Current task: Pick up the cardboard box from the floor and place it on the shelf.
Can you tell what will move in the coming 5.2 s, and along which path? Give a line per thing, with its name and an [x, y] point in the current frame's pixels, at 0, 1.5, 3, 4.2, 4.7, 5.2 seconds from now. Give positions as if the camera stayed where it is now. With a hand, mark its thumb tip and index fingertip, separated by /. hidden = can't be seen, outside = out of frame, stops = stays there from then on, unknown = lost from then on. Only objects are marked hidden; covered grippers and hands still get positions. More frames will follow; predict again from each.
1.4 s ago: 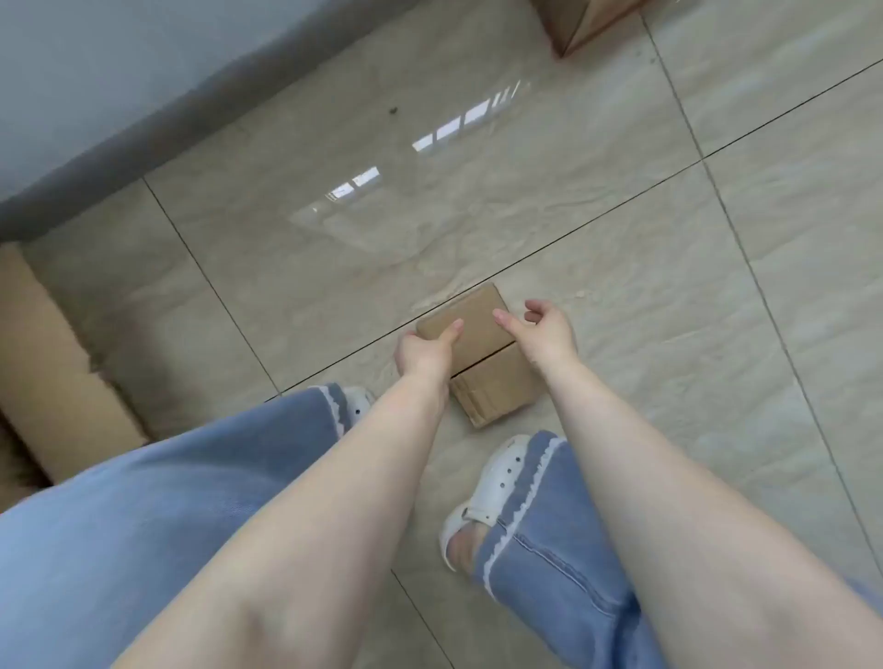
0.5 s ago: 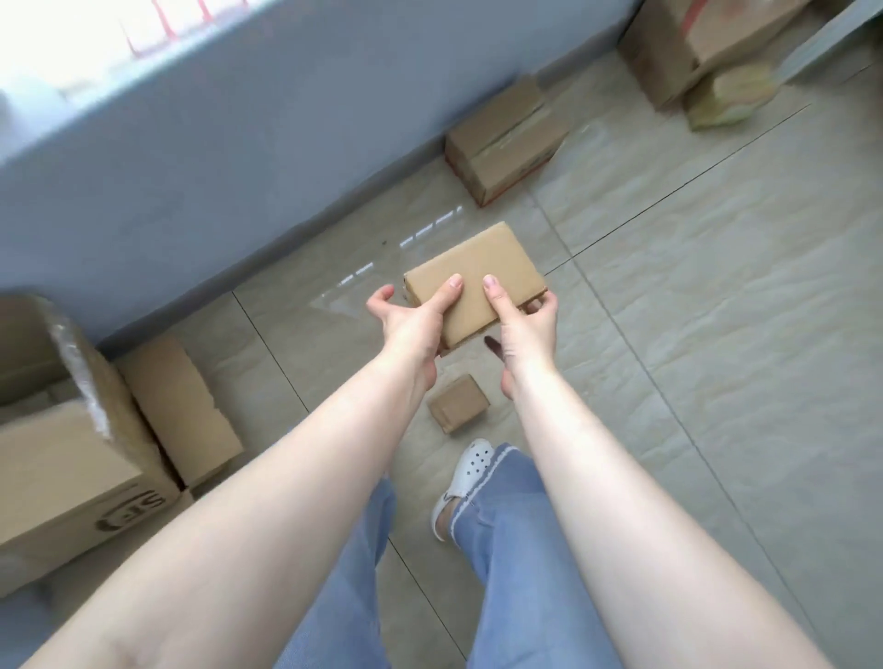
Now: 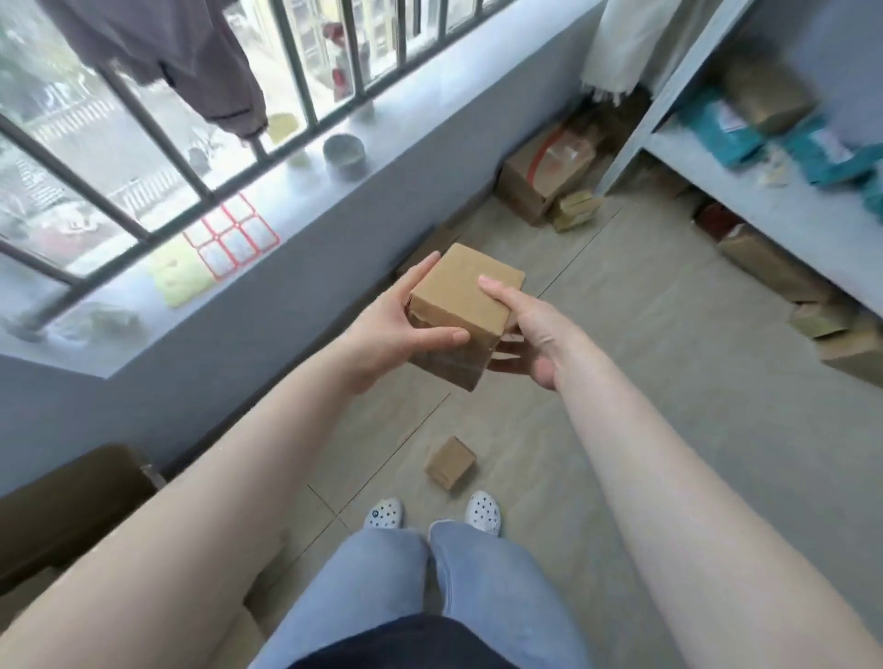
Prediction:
small cardboard box with EMS label: [464, 312] [450, 258] [463, 211] [715, 403] outside outside
left hand: [471, 340]/[442, 261] [452, 257]/[412, 212] [448, 229]/[326, 159] [689, 424]/[687, 376] outside outside
right hand: [473, 278]/[473, 296] [481, 214]/[489, 213] [456, 243]/[539, 234] [707, 426]/[703, 421] outside outside

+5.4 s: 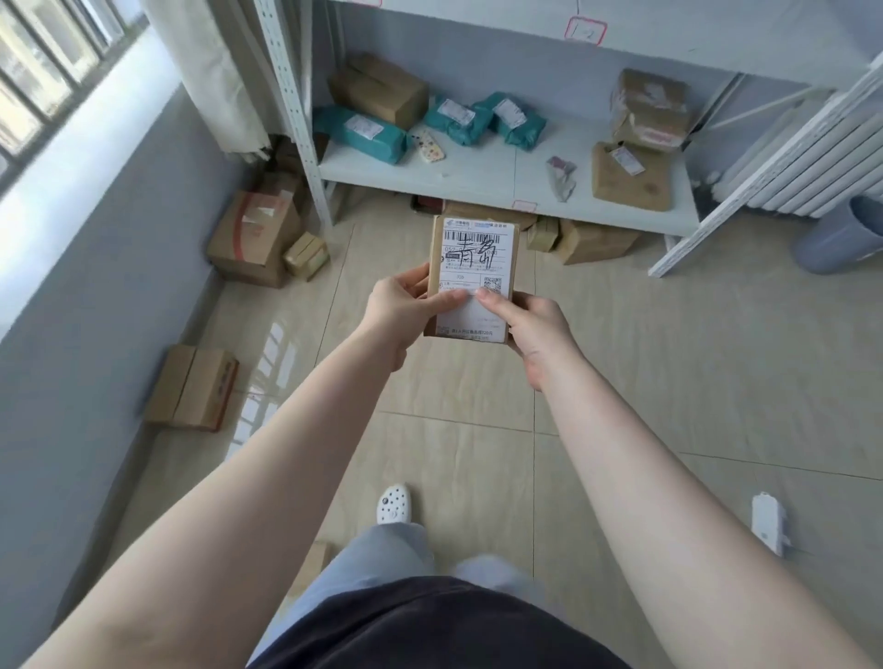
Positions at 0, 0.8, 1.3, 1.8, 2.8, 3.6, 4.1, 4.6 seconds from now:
small cardboard box with EMS label: [472, 279] [489, 61] outside outside outside outside outside outside
left hand: [464, 296]/[455, 274] [489, 63]/[474, 56] outside outside outside outside outside outside
right hand: [474, 293]/[476, 295] [491, 72]/[492, 72] outside outside outside outside outside outside

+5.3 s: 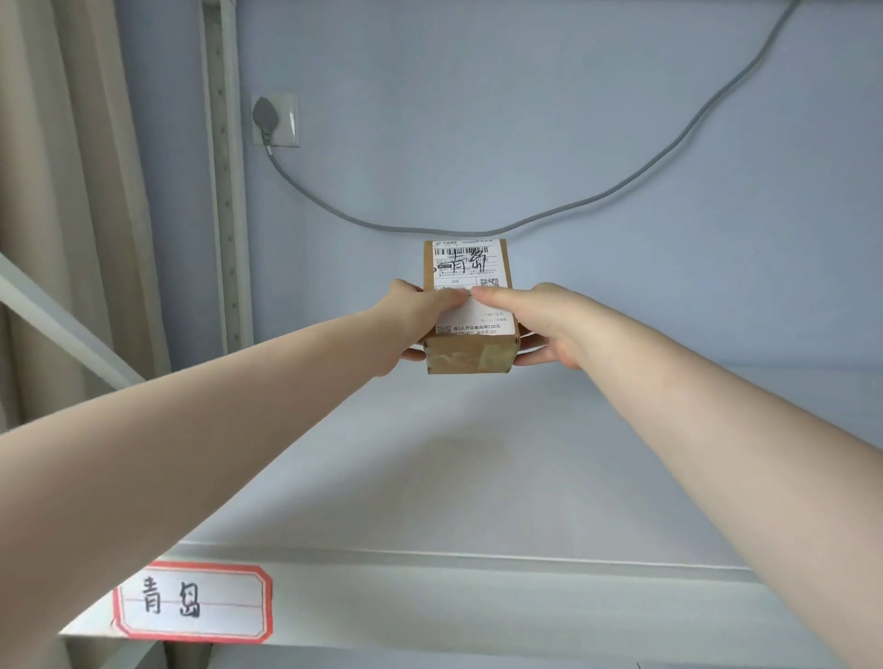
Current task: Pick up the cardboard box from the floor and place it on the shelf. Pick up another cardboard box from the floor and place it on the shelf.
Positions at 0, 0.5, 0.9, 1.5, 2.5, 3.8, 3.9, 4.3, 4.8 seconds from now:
small cardboard box with EMS label: [469, 305] [463, 339] [453, 340] [456, 356] [458, 357] [530, 463] [530, 463] hidden hidden
left hand: [466, 292]/[442, 302] [471, 327]/[461, 341] [444, 338]/[423, 327] [452, 356]/[421, 340] [452, 356]/[419, 343] [197, 533]/[192, 536] outside unknown
right hand: [471, 294]/[479, 313] [474, 306]/[473, 328] [458, 346]/[470, 354] [457, 358]/[475, 365] [456, 361]/[476, 369] [301, 511]/[295, 512] outside unknown

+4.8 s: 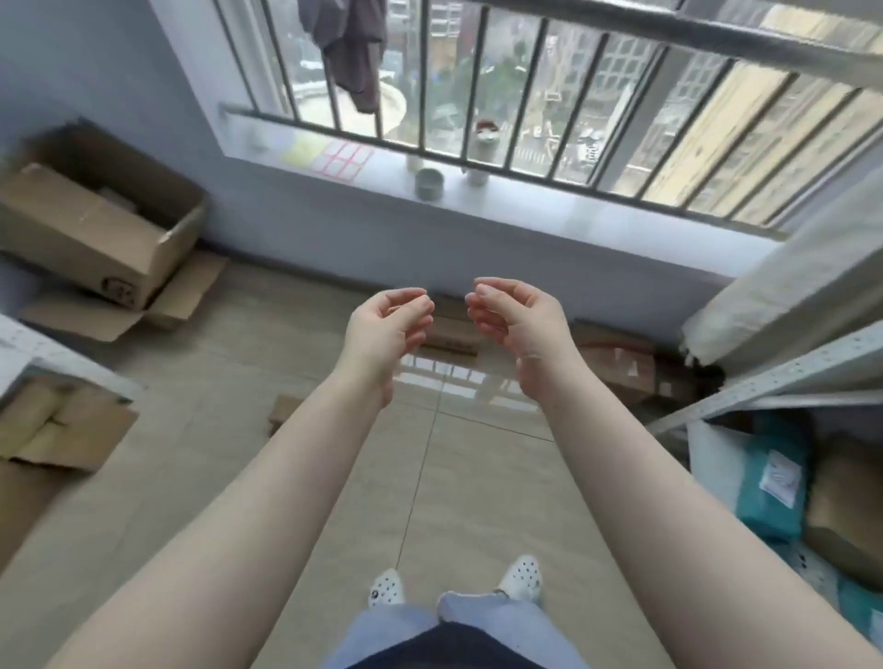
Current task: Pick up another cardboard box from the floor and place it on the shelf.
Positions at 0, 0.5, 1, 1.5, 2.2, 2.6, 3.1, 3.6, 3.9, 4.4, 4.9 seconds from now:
small creased cardboard box with scribbled number label: [284, 412] [284, 412] [284, 412] [284, 412] [284, 412] [284, 412] [284, 412] [291, 418] [300, 400] [298, 323] [222, 223]
left hand: [427, 301]/[427, 296] [167, 341]/[160, 335] [66, 299]/[58, 294] [1, 286]/[1, 280] [97, 280]/[102, 276] [189, 301]/[194, 296] [262, 370]/[275, 362] [287, 412]/[295, 402] [295, 397]/[300, 387] [294, 317]/[301, 312] [184, 216]/[291, 206]
right hand: [476, 292]/[473, 289] [215, 319]/[216, 316] [111, 288]/[112, 287] [49, 295]/[49, 294] [143, 285]/[150, 287] [222, 328]/[236, 339] [268, 389]/[275, 408] [288, 418]/[284, 424] [296, 401]/[293, 401] [283, 322]/[307, 338] [230, 224]/[227, 234]

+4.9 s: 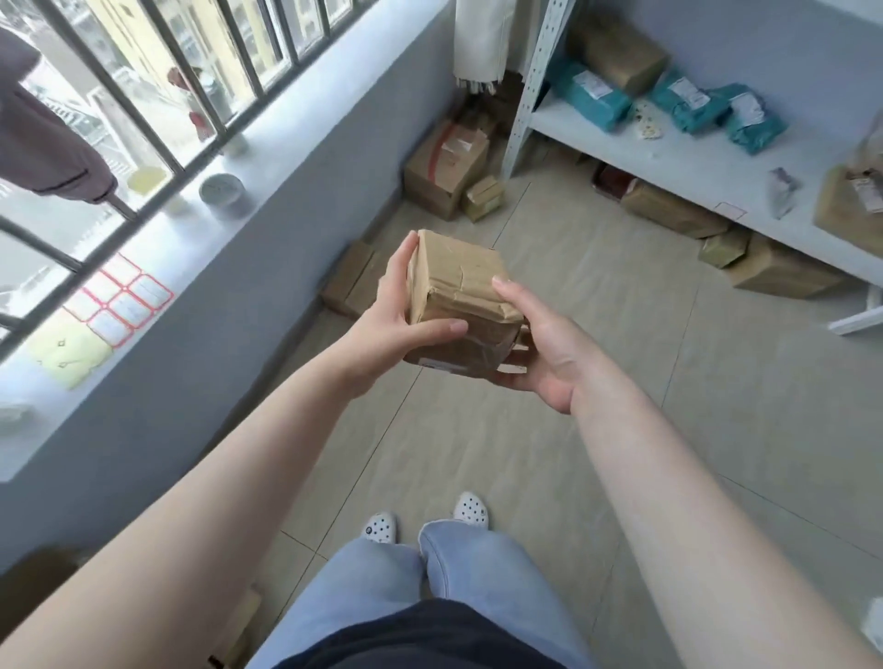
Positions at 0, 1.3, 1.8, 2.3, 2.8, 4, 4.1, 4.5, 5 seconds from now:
small creased cardboard box with scribbled number label: [464, 303] [394, 325] [387, 330] [385, 317] [378, 303] [558, 319] [592, 312] [705, 245] [704, 134]
left hand: [475, 329]/[422, 235] [375, 272]/[384, 335] [396, 304]/[411, 295] [376, 317]/[353, 251] [360, 324]/[361, 271] [547, 331]/[529, 297] [583, 328]/[565, 295] [700, 255]/[691, 235] [701, 138]/[691, 130]
right hand: [488, 280]/[470, 308] [394, 318]/[426, 240] [415, 298]/[429, 261] [422, 298]/[431, 279] [394, 319]/[445, 280] [558, 340]/[584, 326] [597, 330]/[616, 319] [716, 257]/[723, 257] [714, 139]/[722, 150]

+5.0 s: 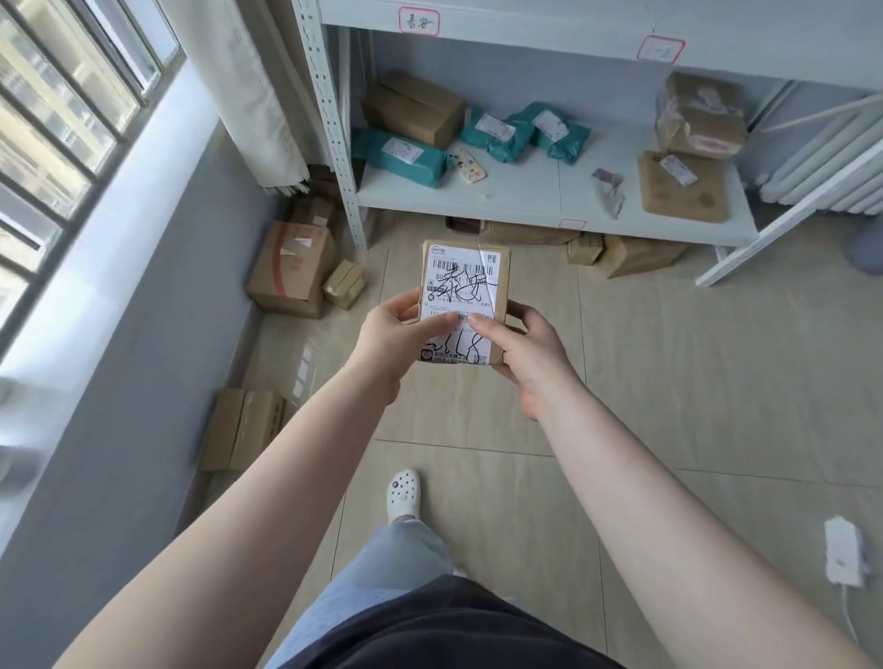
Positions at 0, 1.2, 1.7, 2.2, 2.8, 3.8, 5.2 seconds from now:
small creased cardboard box with scribbled number label: [462, 302] [482, 33] outside outside outside outside outside
left hand: [456, 319]/[450, 297] [479, 39]/[474, 28] outside outside outside outside outside
right hand: [468, 318]/[491, 302] [487, 40]/[500, 46] outside outside outside outside outside

